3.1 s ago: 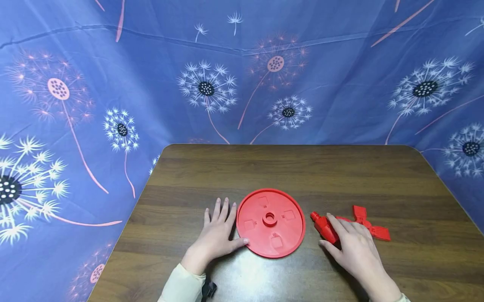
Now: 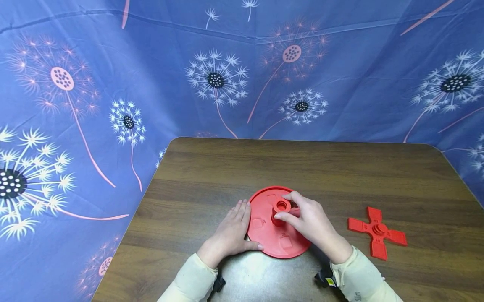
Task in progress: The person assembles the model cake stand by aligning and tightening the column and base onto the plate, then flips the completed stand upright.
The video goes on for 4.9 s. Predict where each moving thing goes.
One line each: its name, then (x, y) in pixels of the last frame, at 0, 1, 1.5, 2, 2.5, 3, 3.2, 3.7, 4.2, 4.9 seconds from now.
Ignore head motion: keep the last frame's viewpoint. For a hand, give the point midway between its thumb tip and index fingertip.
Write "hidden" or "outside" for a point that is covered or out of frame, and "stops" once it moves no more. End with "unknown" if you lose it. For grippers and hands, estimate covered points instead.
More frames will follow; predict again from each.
right hand: (284, 210) (286, 208) (287, 210) (284, 199) (285, 211) (286, 206) (285, 202) (285, 206) (286, 211) (286, 203)

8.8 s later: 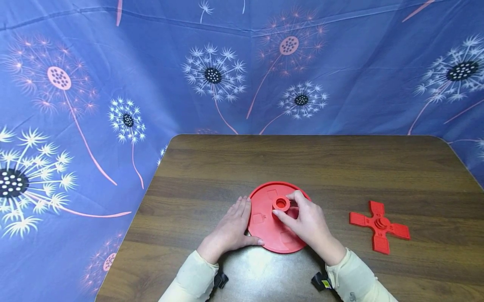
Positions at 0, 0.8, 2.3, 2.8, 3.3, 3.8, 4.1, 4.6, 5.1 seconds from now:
right hand: (286, 208) (283, 204) (284, 204) (285, 205) (285, 205) (310, 208) (377, 208) (411, 234) (405, 233)

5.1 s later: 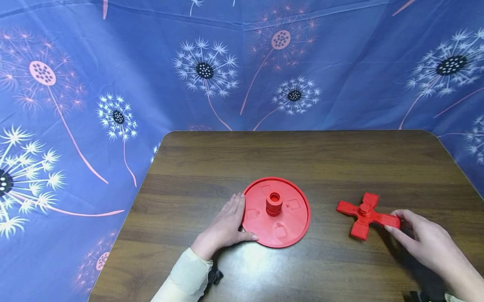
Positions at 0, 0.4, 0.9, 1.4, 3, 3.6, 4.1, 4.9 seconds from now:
red cross-shaped base: (366, 214) (357, 203) (304, 200) (284, 197) (274, 195) stops
right hand: (395, 226) (373, 201) (312, 187) (278, 187) (302, 189) (293, 213) (283, 220) (307, 195)

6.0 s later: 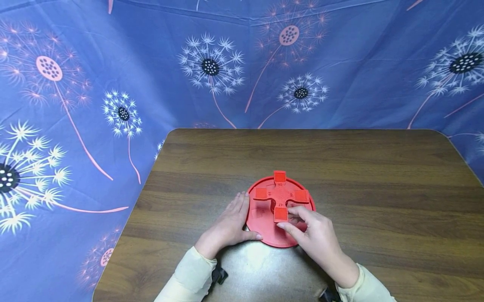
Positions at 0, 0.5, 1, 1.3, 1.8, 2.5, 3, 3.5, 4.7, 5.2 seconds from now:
right hand: (288, 222) (309, 204) (312, 202) (306, 212) (288, 221) (307, 207) (314, 193) (311, 205) (311, 209) (314, 206)

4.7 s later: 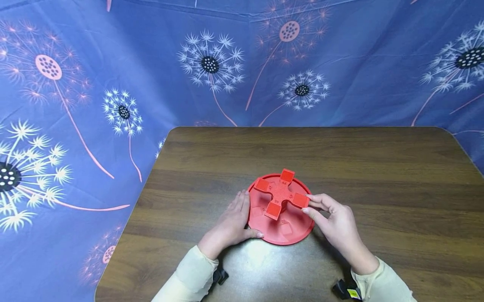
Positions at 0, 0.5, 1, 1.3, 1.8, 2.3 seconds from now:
round red plate: (281, 210) (281, 210) (281, 210) (281, 210) (282, 206) (280, 198)
red threaded column: hidden hidden hidden hidden (279, 191) (278, 174)
red cross-shaped base: (281, 192) (281, 192) (281, 193) (281, 193) (277, 169) (278, 155)
left hand: (260, 215) (259, 215) (256, 215) (256, 215) (253, 208) (245, 199)
right hand: (311, 207) (314, 204) (315, 215) (316, 214) (323, 205) (326, 199)

